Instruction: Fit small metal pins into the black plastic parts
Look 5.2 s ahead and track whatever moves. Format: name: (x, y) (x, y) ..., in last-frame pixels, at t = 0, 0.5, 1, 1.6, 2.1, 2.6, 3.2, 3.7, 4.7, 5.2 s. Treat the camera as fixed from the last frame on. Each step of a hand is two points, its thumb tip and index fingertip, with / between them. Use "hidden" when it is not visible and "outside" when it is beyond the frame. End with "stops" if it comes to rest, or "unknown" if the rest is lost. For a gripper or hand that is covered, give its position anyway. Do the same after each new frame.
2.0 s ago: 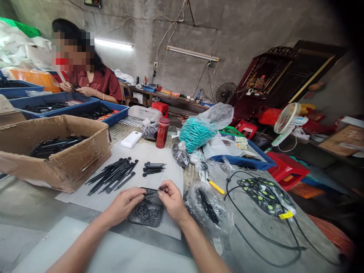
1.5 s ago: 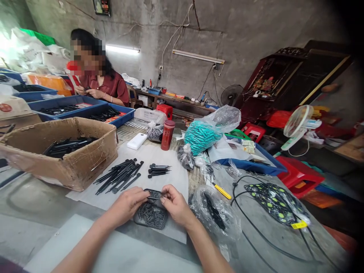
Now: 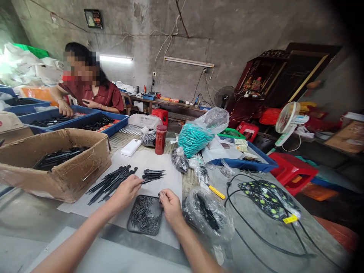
black plastic stick part: (146, 182) (154, 171) (149, 171) hidden hidden hidden hidden hidden hidden hidden
black plastic stick part: hidden hidden hidden (125, 193) (125, 192) (127, 195) (133, 196) (143, 204) (142, 202) (144, 204)
left hand: (141, 184)/(146, 184) (150, 175)/(152, 174) (121, 188)/(120, 190) (120, 193)/(120, 196) (133, 192)/(132, 191) (133, 194)/(134, 192) (135, 197)/(137, 199) (143, 206)/(147, 206) stops
right hand: (160, 193)/(159, 200) (160, 195)/(158, 202) (159, 195)/(158, 202) (159, 199)/(156, 202) (155, 206)/(153, 208) (154, 206)/(152, 207) (154, 206)/(151, 207) (152, 208)/(149, 210) (152, 202)/(152, 208) (153, 202)/(152, 208)

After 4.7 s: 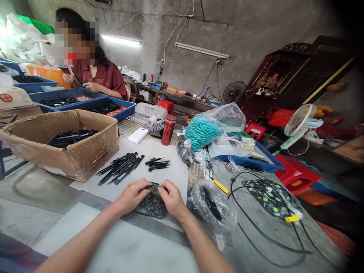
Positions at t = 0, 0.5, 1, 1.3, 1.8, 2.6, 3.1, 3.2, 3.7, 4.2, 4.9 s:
black plastic stick part: (150, 187) (152, 189) (152, 190) (153, 190) (153, 173) (162, 159) hidden hidden hidden hidden hidden
black plastic stick part: hidden hidden hidden hidden hidden hidden (126, 173) (126, 174) (136, 175) (148, 176) (146, 177)
left hand: (150, 188)/(152, 193) (149, 190)/(152, 193) (146, 191)/(150, 192) (147, 191)/(150, 193) (149, 176)/(155, 175) (159, 161)/(159, 162) (124, 177)/(122, 180) (123, 179)/(122, 182) (132, 181)/(135, 178) (148, 180)/(149, 179) (145, 183)/(145, 180)
right hand: (160, 188)/(159, 193) (161, 188)/(160, 194) (160, 191)/(160, 197) (158, 192)/(158, 197) (167, 181)/(164, 188) (167, 182)/(164, 189) (167, 183)/(164, 191) (167, 184)/(164, 190) (161, 189)/(158, 190) (156, 195)/(155, 196) (159, 194)/(154, 193)

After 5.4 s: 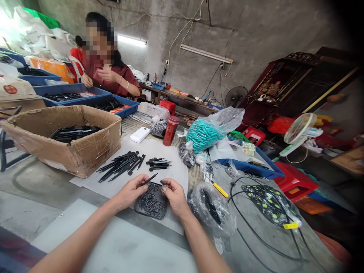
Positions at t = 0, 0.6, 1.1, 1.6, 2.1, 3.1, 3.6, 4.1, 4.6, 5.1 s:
black plastic stick part: (148, 180) (156, 191) (156, 190) (155, 188) (157, 188) (157, 185) (158, 178) (159, 159) hidden hidden
left hand: (149, 186)/(150, 184) (153, 193)/(156, 196) (154, 193)/(155, 198) (157, 192)/(158, 195) (158, 191)/(158, 195) (154, 189)/(155, 193) (154, 180)/(157, 181) (159, 165)/(159, 166) (133, 162)/(133, 164) (130, 170)/(131, 172)
right hand: (163, 188)/(160, 183) (160, 191)/(160, 185) (158, 192)/(160, 188) (161, 190)/(161, 186) (170, 182)/(170, 182) (166, 183)/(165, 186) (172, 180)/(170, 183) (173, 179)/(170, 183) (171, 181)/(168, 185) (170, 183)/(167, 188)

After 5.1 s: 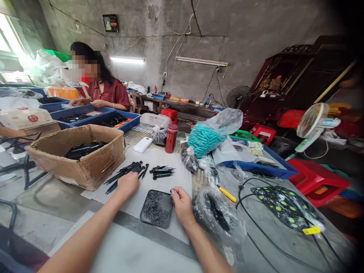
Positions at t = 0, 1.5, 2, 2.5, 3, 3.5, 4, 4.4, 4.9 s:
black plastic stick part: (139, 174) (149, 184) (149, 185) (150, 185) (151, 186) (157, 192) (158, 194) stops
left hand: (135, 180)/(136, 182) (147, 187)/(146, 190) (148, 187)/(147, 191) (147, 188)/(146, 192) (149, 188)/(148, 192) (152, 194)/(156, 195) (153, 196)/(157, 197) stops
right hand: (172, 190)/(171, 195) (162, 200)/(160, 200) (162, 200)/(160, 200) (165, 199)/(162, 200) (167, 194)/(164, 197) (166, 193)/(165, 190) (165, 194)/(164, 191) (165, 196)/(163, 193) (165, 195)/(161, 191)

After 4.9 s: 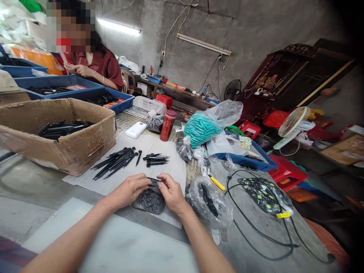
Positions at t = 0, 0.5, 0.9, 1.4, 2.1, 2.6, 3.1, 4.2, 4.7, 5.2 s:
black plastic stick part: (153, 184) (153, 182) (150, 173) (158, 160) hidden hidden hidden hidden hidden hidden
black plastic stick part: hidden hidden hidden hidden hidden (139, 161) (142, 170) (154, 179) stops
left hand: (147, 185)/(153, 187) (147, 183)/(152, 185) (149, 174)/(152, 176) (156, 164)/(155, 165) (139, 161)/(139, 162) (135, 163)/(142, 162) (141, 172)/(144, 170) (149, 186)/(152, 182) stops
right hand: (160, 183)/(156, 179) (161, 181)/(162, 187) (168, 175)/(166, 182) (170, 175)/(167, 183) (169, 176)/(167, 183) (164, 181)/(160, 183) (163, 185)/(160, 187) (161, 178)/(160, 177) (163, 177)/(164, 181) (164, 177)/(164, 181)

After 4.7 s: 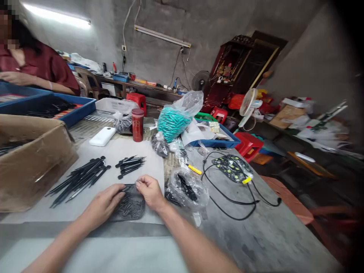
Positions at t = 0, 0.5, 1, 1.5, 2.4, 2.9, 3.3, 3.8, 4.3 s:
black plastic stick part: (128, 187) (129, 187) (129, 188) (129, 188) (129, 188) (130, 186) (130, 159) (128, 160) hidden
left hand: (124, 193)/(126, 190) (123, 194)/(127, 191) (123, 195)/(128, 192) (124, 195)/(128, 192) (124, 194)/(128, 193) (123, 191)/(127, 190) (128, 166)/(131, 164) (125, 159)/(127, 161) (114, 167)/(119, 167)
right hand: (135, 183)/(138, 186) (136, 182)/(138, 186) (137, 183)/(138, 187) (137, 183)/(138, 187) (138, 182)/(139, 187) (139, 181)/(140, 188) (143, 179)/(142, 187) stops

